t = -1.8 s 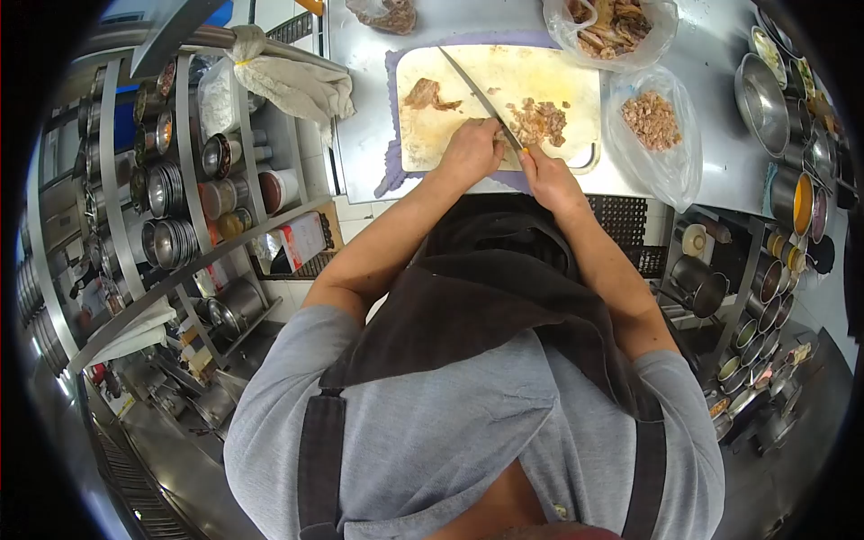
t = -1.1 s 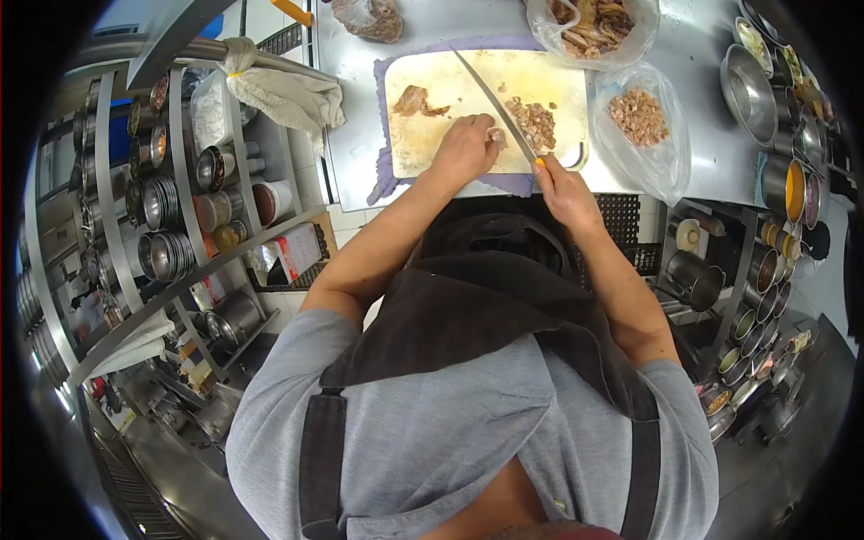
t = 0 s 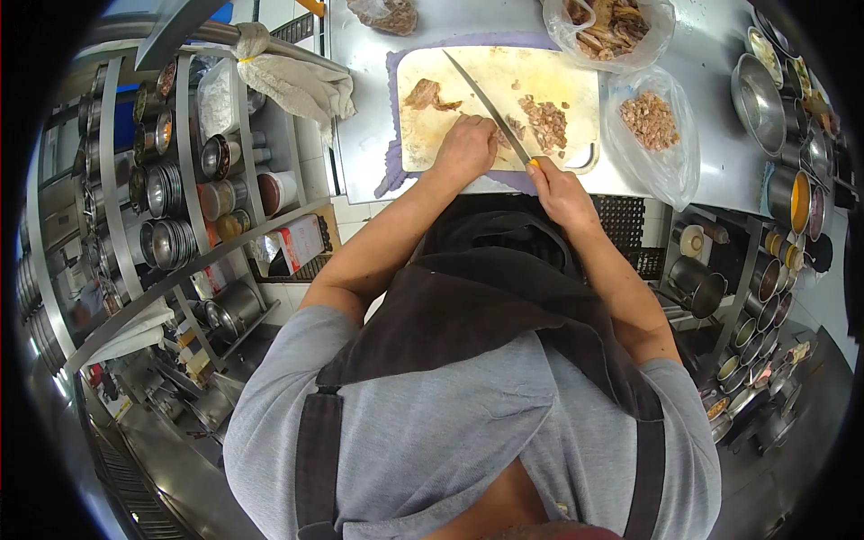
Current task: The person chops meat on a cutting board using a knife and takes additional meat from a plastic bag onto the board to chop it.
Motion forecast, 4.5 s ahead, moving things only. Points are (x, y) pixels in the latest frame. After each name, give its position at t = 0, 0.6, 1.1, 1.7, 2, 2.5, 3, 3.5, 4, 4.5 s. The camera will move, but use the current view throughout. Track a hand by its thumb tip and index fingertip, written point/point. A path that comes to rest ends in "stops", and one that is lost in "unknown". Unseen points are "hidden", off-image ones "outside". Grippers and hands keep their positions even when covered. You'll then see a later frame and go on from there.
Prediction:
knife with orange handle: (504, 126) (509, 113) (582, 111) (569, 156) (575, 158) (535, 163) (646, 172) (688, 197) (699, 183) (701, 206)
pile of diced meat: (544, 124) (544, 124) (554, 129) (542, 118) (524, 124) (520, 123) (648, 114) hidden hidden hidden
left hand: (493, 137)/(490, 129) (496, 132)/(498, 128) (529, 85)/(545, 100) (546, 131)/(551, 121) (521, 91)/(512, 72) (526, 108)/(518, 87) (657, 97)/(656, 78) (543, 63)/(546, 50) (560, 99)/(563, 95) (585, 107)/(584, 93)
right hand: (532, 163)/(535, 162) (531, 149)/(535, 149) (581, 152)/(580, 152) (579, 206)/(590, 191) (579, 204)/(592, 185) (543, 196)/(551, 166) (635, 209)/(649, 179) (677, 243)/(689, 220) (687, 227)/(701, 205) (685, 252)/(699, 233)

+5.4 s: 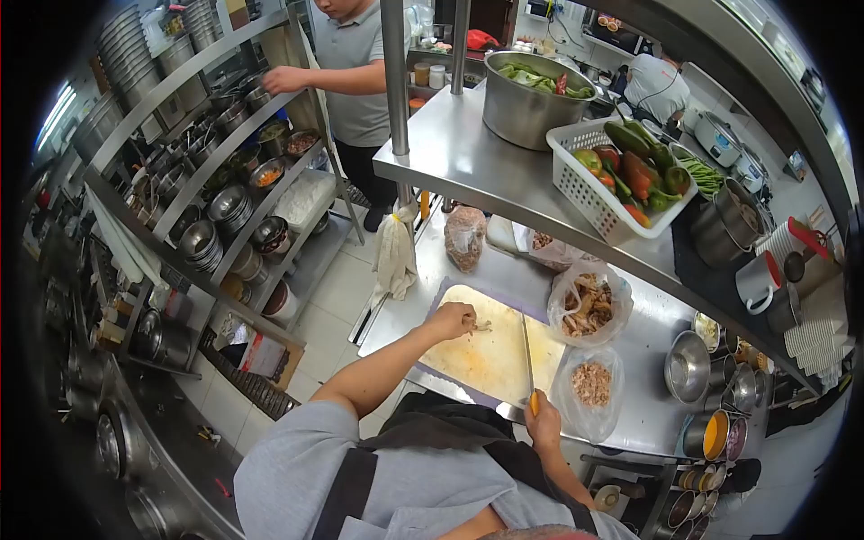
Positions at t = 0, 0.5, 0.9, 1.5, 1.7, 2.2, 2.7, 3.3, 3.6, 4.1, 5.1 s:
knife with orange handle: (531, 375) (531, 373) (520, 362) (499, 343) (504, 346) (497, 348) (492, 343) (491, 343) (498, 349) (492, 346) (516, 340)
small piece of cooked meat: (477, 325) (499, 362) (498, 360) (499, 361) (500, 362) (498, 361) (498, 359) (497, 358) (499, 358) (500, 357) (517, 354)
left hand: (470, 314)/(469, 314) (497, 356)/(502, 349) (493, 353)/(495, 347) (491, 357)/(494, 351) (490, 356)/(492, 351) (486, 355)/(488, 352) (487, 352)/(489, 349) (486, 353)/(487, 350) (489, 354)/(488, 351) (488, 354)/(488, 351) (511, 352)/(513, 351)
right hand: (528, 400)/(537, 387) (531, 395)/(538, 389) (531, 387)/(528, 387) (508, 365)/(509, 367) (516, 370)/(516, 369) (506, 369)/(507, 370) (504, 368)/(505, 368) (500, 368)/(502, 368) (510, 374)/(510, 375) (505, 371)/(506, 372) (522, 364)/(523, 367)

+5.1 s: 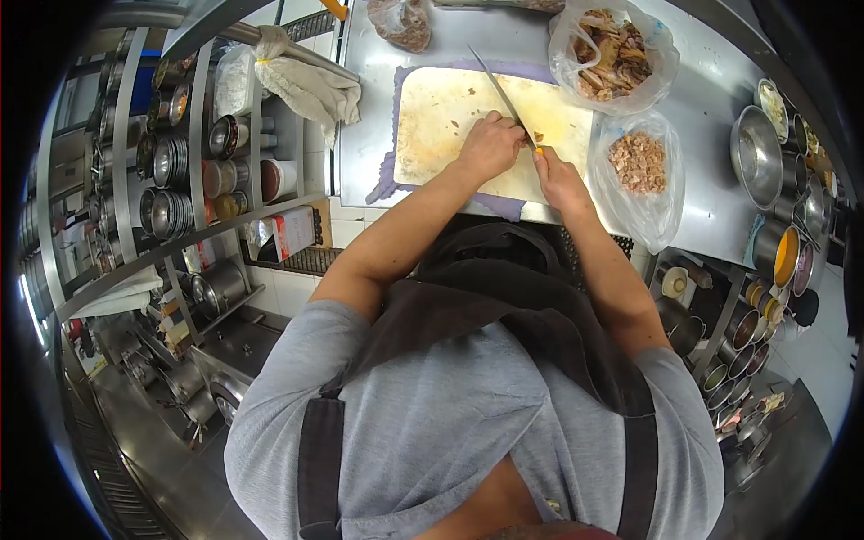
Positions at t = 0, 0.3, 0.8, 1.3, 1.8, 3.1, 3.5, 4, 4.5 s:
knife with orange handle: (518, 119) (526, 120) (539, 131) (520, 134) (531, 144) (516, 143) (509, 131) (498, 133) (493, 135)
small piece of cooked meat: (525, 138) (511, 148) stops
left hand: (516, 136)/(519, 134) (508, 133)/(510, 130) (495, 142)/(509, 133) (511, 157)/(506, 136) (508, 150)/(512, 138) (503, 155)/(505, 144) (504, 158)/(503, 146) (496, 154)/(498, 144) (492, 153)/(495, 146)
right hand: (536, 151)/(540, 152) (543, 155)/(544, 157) (551, 157)/(551, 162) (542, 169)/(546, 165) (552, 178)/(553, 178) (541, 179)/(544, 174) (531, 163)/(533, 160) (521, 163)/(525, 162) (516, 169)/(519, 166)

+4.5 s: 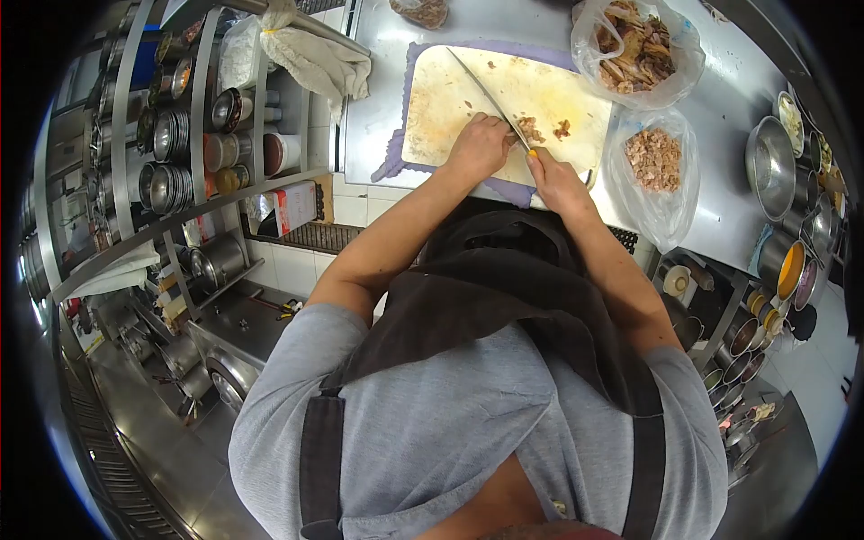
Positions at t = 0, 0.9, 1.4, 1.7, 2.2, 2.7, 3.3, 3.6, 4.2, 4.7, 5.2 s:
knife with orange handle: (508, 119) (507, 116) (496, 117) (491, 127) (538, 138) (554, 170) (550, 169) (548, 161) (545, 147) (547, 149) (536, 149)
small piece of cooked meat: (525, 132) (525, 130) (522, 130) (520, 132) (520, 131) (546, 122) stops
large chunk of cooked meat: hidden hidden hidden hidden hidden hidden hidden (634, 87) (518, 102) (491, 115) (493, 138)
left hand: (506, 137)/(510, 130) (498, 137)/(501, 132) (497, 134)/(498, 130) (484, 142)/(484, 138) (507, 104)/(508, 96) (616, 135)/(629, 128) (643, 93)/(644, 89) (650, 83)/(647, 76) (501, 100)/(508, 87) (443, 108)/(430, 95) (485, 129)/(496, 115)
right hand: (530, 155)/(533, 152) (532, 150)/(534, 146) (522, 147)/(527, 144) (519, 159)/(522, 154) (548, 173)/(556, 164) (555, 187)/(561, 171) (555, 189)/(560, 174) (556, 189)/(560, 174) (557, 186)/(562, 174) (553, 182)/(558, 180) (556, 185)/(554, 186)

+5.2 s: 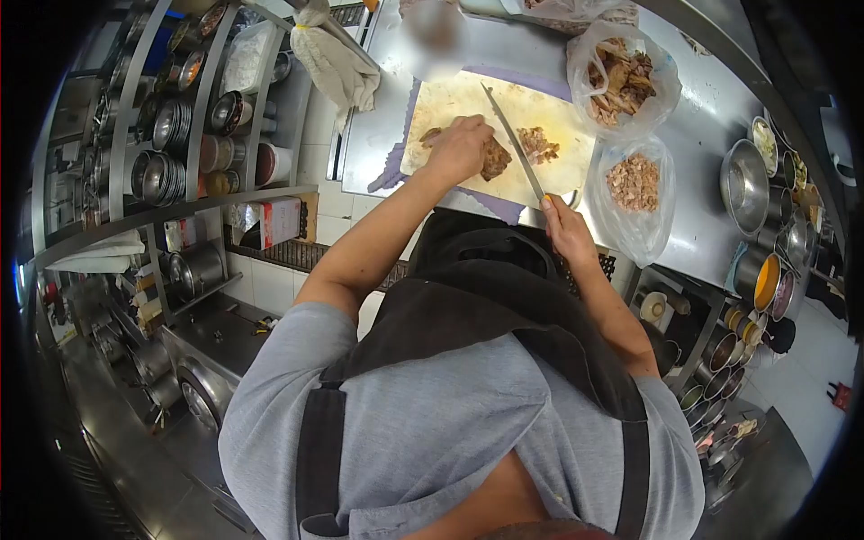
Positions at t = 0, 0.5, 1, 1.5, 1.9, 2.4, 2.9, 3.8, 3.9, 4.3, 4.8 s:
knife with orange handle: (528, 167) (509, 158) (500, 141) (495, 139) (497, 135) (486, 124) (483, 134) (484, 131) (483, 130) (482, 132) (498, 147)
large chunk of cooked meat: (489, 157) (487, 156) (488, 154) (488, 154) (489, 153) (487, 155) (485, 155) (481, 145) (484, 144) (484, 141) (484, 137)
left hand: (482, 147)/(492, 135) (482, 148)/(485, 136) (480, 147)/(483, 136) (482, 144)/(485, 136) (481, 147)/(486, 136) (481, 147)/(486, 135) (478, 148)/(481, 138) (471, 140)/(473, 135) (474, 144)/(476, 135) (477, 149)/(477, 137) (475, 137)/(476, 129)
right hand: (546, 200)/(543, 202) (532, 185)/(535, 183) (524, 169)/(525, 169) (516, 170)/(519, 169) (521, 163)/(523, 163) (509, 152)/(512, 151) (508, 163)/(512, 164) (504, 159)/(510, 162) (506, 160)/(512, 162) (501, 162)/(507, 163) (517, 176)/(521, 178)

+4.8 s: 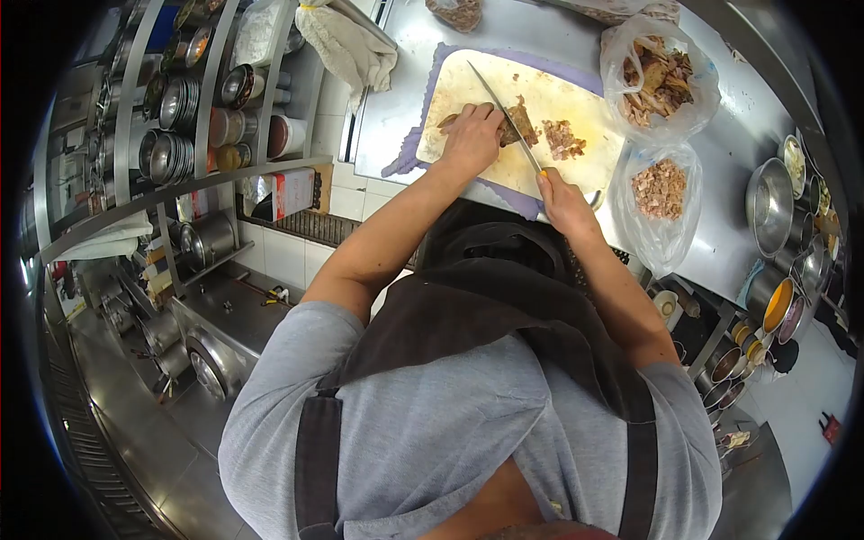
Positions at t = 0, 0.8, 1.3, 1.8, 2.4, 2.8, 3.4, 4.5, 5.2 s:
knife with orange handle: (521, 139) (525, 134) (520, 137) (506, 112) (490, 97) (526, 126) (526, 128) (525, 127) (553, 130)
large chunk of cooked meat: (508, 127) (508, 128) (505, 131) (504, 130) (499, 125) (494, 126) (493, 148) (501, 145) (530, 131)
left hand: (498, 127)/(499, 118) (494, 123)/(495, 117) (495, 123)/(495, 119) (493, 124)/(495, 120) (486, 123)/(490, 119) (484, 122)/(485, 116) (487, 139)/(487, 136) (491, 142)/(493, 137) (529, 143)/(524, 139)
right hand: (539, 173)/(544, 173) (547, 171)/(550, 169) (546, 168)/(550, 169) (530, 144)/(534, 143) (508, 126)/(516, 125) (548, 159)/(549, 159) (545, 164)/(545, 163) (545, 160)/(546, 161) (566, 163)/(563, 169)

